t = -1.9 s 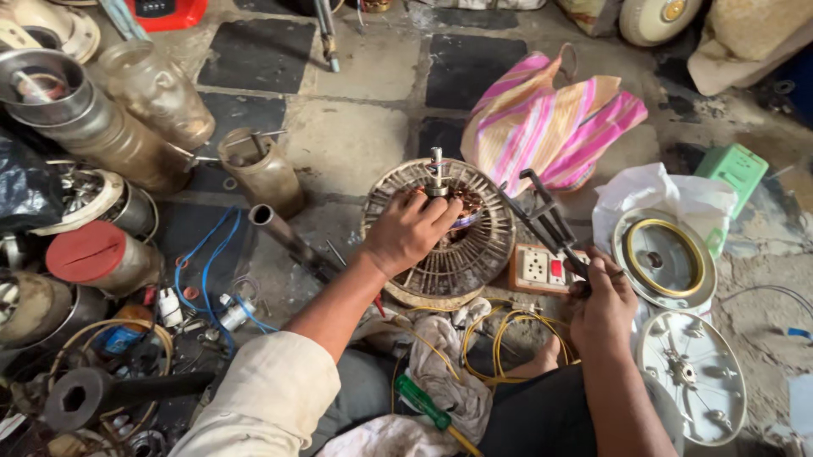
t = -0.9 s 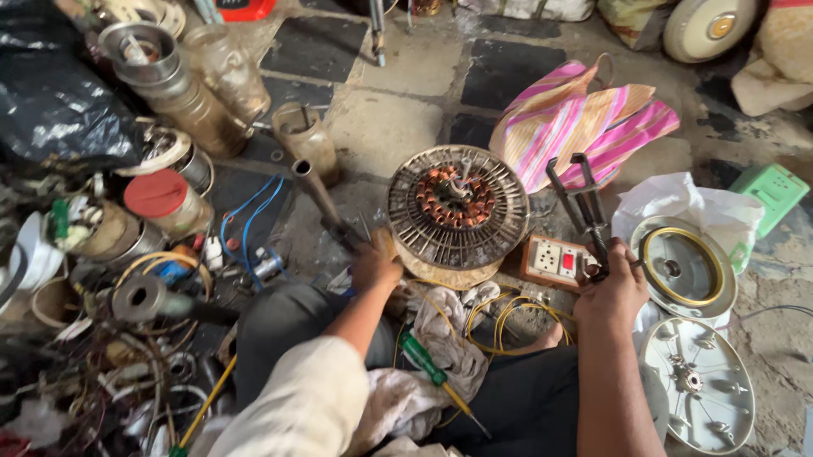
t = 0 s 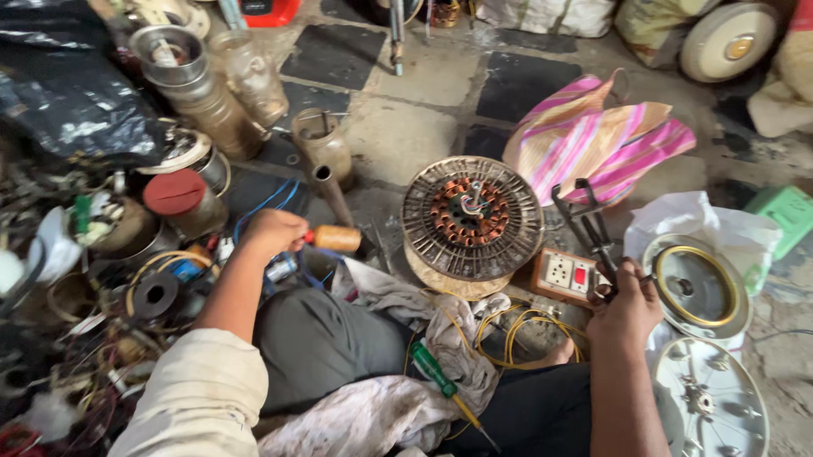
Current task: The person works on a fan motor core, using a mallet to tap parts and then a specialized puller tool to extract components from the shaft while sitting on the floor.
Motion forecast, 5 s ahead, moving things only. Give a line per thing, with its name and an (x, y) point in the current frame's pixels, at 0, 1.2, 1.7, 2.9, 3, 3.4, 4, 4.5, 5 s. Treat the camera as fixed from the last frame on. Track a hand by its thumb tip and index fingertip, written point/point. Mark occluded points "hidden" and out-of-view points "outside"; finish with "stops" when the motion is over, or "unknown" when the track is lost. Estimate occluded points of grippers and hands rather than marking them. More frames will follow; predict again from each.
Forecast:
black metal bearing puller: (594, 236) (590, 216) (591, 217) (501, 163) (510, 161) (508, 151) (564, 144) (593, 156) (549, 170)
copper-wound fan motor core: (470, 211) (468, 215) (465, 216) (485, 220) (487, 221) (487, 222) (489, 222) (494, 216) (487, 223)
amber bottle with red nozzle: (334, 237) (325, 263) stops
left hand: (306, 227)/(309, 228) (487, 213)/(460, 197) (440, 187)/(428, 194) (467, 223)/(467, 171) (463, 216)/(467, 169) (458, 204)/(465, 185) (492, 215)/(481, 186) (506, 193)/(494, 182) (494, 199)/(497, 188)
right hand: (627, 264)/(626, 264) (627, 252)/(625, 249) (630, 253)/(628, 249) (515, 123)/(528, 119) (525, 127)/(523, 120) (549, 113)/(517, 99) (597, 93)/(590, 81) (634, 112)/(620, 97) (583, 132)/(571, 125)

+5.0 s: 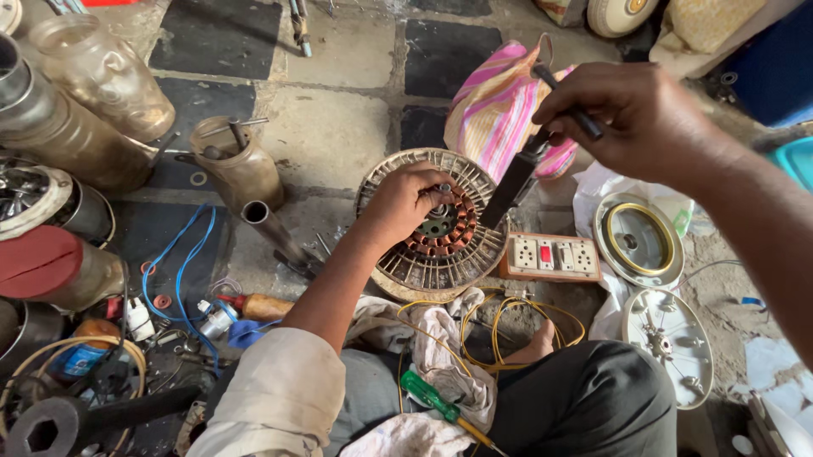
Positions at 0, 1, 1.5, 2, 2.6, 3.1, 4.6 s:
black metal bearing puller: (523, 169) (459, 172) (469, 161) stops
left hand: (451, 198)/(452, 185) (452, 240)/(431, 169) (465, 215)/(446, 167) (469, 215)/(447, 172) (469, 212)/(449, 171) stops
right hand: (556, 124)/(545, 117) (509, 144)/(491, 141) (511, 145)/(509, 132) (528, 127)/(495, 87) (500, 115)/(494, 70) (496, 130)/(466, 107) (510, 139)/(515, 117)

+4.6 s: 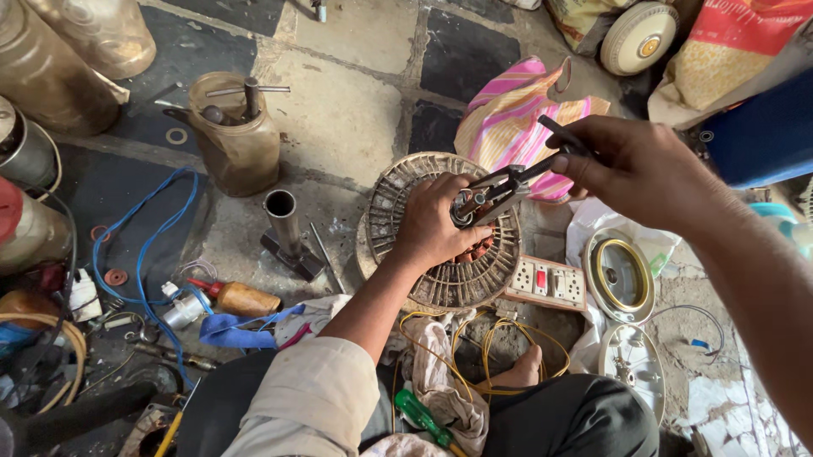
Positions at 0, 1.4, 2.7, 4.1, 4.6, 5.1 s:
right hand: (560, 172)/(563, 149) (570, 175)/(562, 158) (611, 156)/(593, 156) (545, 163)/(537, 134) (545, 162)/(545, 124) (559, 171)/(551, 128)

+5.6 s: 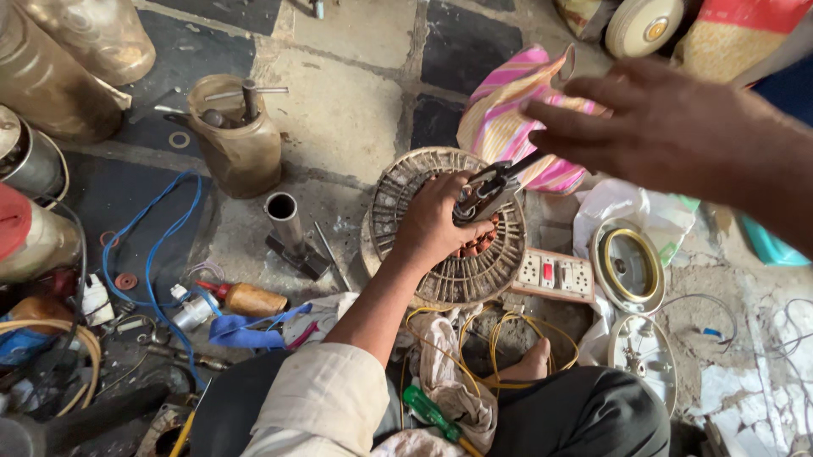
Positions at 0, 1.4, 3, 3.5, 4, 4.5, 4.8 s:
black metal bearing puller: (498, 182) (500, 186) (499, 182) (482, 182) (494, 181) (500, 188) (499, 186)
left hand: (492, 227)/(474, 176) (496, 229)/(475, 177) (493, 227)/(472, 176) (491, 227)/(471, 178) (491, 236)/(472, 173) (477, 240)/(464, 183) (476, 237)/(463, 184)
right hand: (588, 167)/(541, 128) (561, 159)/(557, 117) (549, 161)/(535, 138) (592, 142)/(575, 145) unknown

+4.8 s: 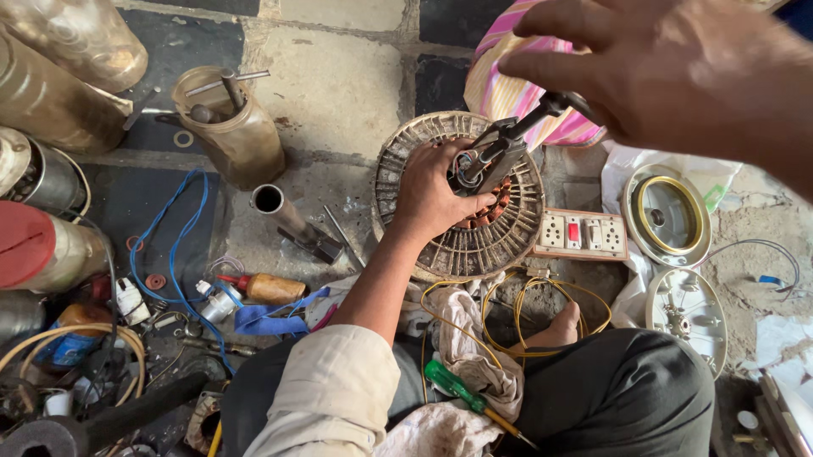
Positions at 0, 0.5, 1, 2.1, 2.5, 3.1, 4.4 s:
left hand: (490, 200)/(471, 145) (490, 201)/(468, 149) (491, 199)/(468, 149) (443, 120)/(487, 123) (460, 133)/(476, 128) (496, 205)/(467, 151) (495, 212)/(468, 157)
right hand: (566, 95)/(514, 57) (558, 94)/(593, 82) (565, 141)/(550, 73) (525, 92)/(532, 80) (512, 105)/(518, 85) (524, 88)/(546, 131) (556, 142)/(536, 116)

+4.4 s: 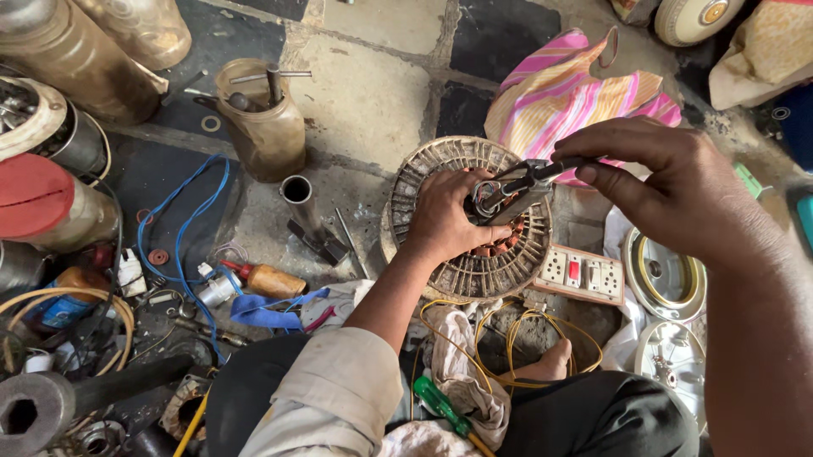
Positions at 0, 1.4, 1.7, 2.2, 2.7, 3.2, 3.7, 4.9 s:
black metal bearing puller: (527, 182) (524, 178) (562, 199) (592, 227) (584, 231) (572, 227) (586, 229) (576, 223)
copper-wound fan motor core: (485, 220) (483, 218) (476, 207) (501, 208) (508, 209) (500, 214) (496, 207) (494, 199)
left hand: (508, 234)/(488, 179) (503, 234)/(504, 167) (507, 226)/(512, 167) (516, 211)/(528, 178) (519, 194)/(533, 179) (515, 232)/(559, 156) (505, 210)/(531, 177) (511, 194)/(524, 175)
right hand: (583, 171)/(568, 145) (551, 140)/(564, 127) (637, 188)/(631, 172) (645, 232)/(629, 213) (640, 229)/(619, 232) (642, 213)/(623, 223) (700, 232)/(633, 227) (684, 214)/(624, 211)

